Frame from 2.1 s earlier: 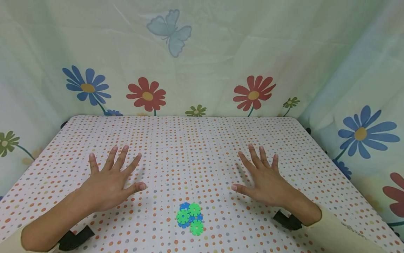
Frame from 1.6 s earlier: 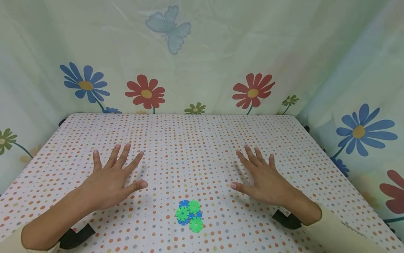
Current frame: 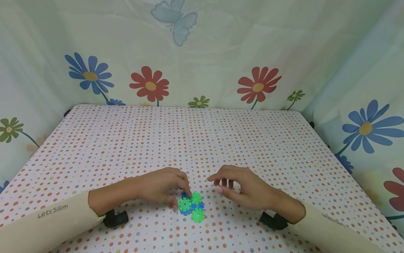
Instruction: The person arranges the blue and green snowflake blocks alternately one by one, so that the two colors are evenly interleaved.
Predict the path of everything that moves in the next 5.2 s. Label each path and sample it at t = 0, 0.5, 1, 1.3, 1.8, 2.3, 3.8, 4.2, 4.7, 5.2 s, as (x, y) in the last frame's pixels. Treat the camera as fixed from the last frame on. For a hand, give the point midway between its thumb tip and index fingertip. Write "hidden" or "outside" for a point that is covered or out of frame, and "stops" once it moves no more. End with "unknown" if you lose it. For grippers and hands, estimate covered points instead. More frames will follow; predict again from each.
green snowflake block: (184, 204) (184, 205) (183, 205) (183, 202) (173, 190) (169, 186) (168, 186) (168, 186) (167, 185) (167, 182)
blue snowflake block: (186, 210) (186, 210) (186, 210) (186, 210) (186, 210) (186, 210) (184, 204) (186, 196) (187, 193) (188, 181)
left hand: (194, 204) (192, 207) (192, 206) (191, 203) (182, 192) (179, 187) (177, 186) (177, 186) (177, 186) (176, 181)
right hand: (221, 185) (217, 185) (215, 186) (214, 187) (208, 192) (197, 203) (192, 205) (194, 197) (194, 194) (196, 182)

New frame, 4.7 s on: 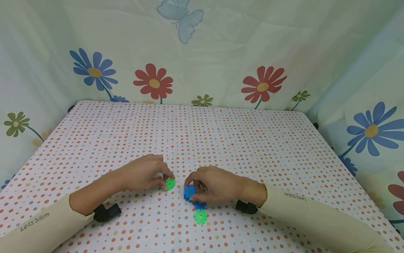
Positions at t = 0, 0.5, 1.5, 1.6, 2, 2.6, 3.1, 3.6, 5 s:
green snowflake block: (170, 183) (169, 180) (157, 146) stops
blue snowflake block: (189, 191) (191, 180) (176, 142) (175, 140) (170, 142) (167, 145) stops
left hand: (179, 185) (178, 180) (165, 144) stops
right hand: (197, 193) (199, 181) (185, 143) (183, 141) (178, 142) stops

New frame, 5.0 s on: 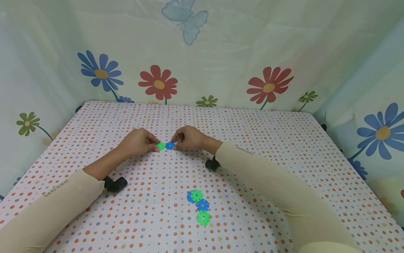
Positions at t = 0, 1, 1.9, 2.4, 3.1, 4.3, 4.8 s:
left hand: (168, 147) (168, 145) (180, 144) stops
right hand: (182, 145) (181, 145) (201, 178) (205, 195) (205, 196) (205, 197) (203, 190)

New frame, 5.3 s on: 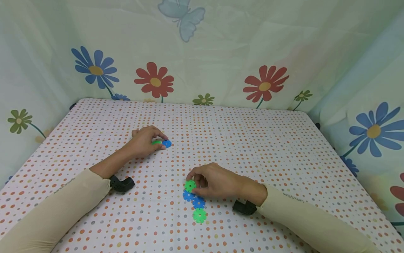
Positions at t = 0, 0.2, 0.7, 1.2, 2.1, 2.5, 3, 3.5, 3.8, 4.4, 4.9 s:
green snowflake block: (190, 186) (189, 185) (190, 166) (184, 150) (176, 144) (176, 144) (176, 143) (176, 143) (176, 143) (176, 149) (177, 145)
right hand: (198, 187) (198, 186) (199, 167) (193, 149) (186, 143) (185, 143) (186, 142) (187, 143) (187, 143) stops

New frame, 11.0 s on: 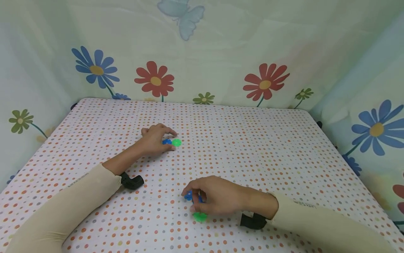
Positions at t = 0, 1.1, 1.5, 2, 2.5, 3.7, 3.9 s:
right hand: (196, 201) (209, 203) (210, 204) (210, 204) (209, 204) (206, 206) (207, 207)

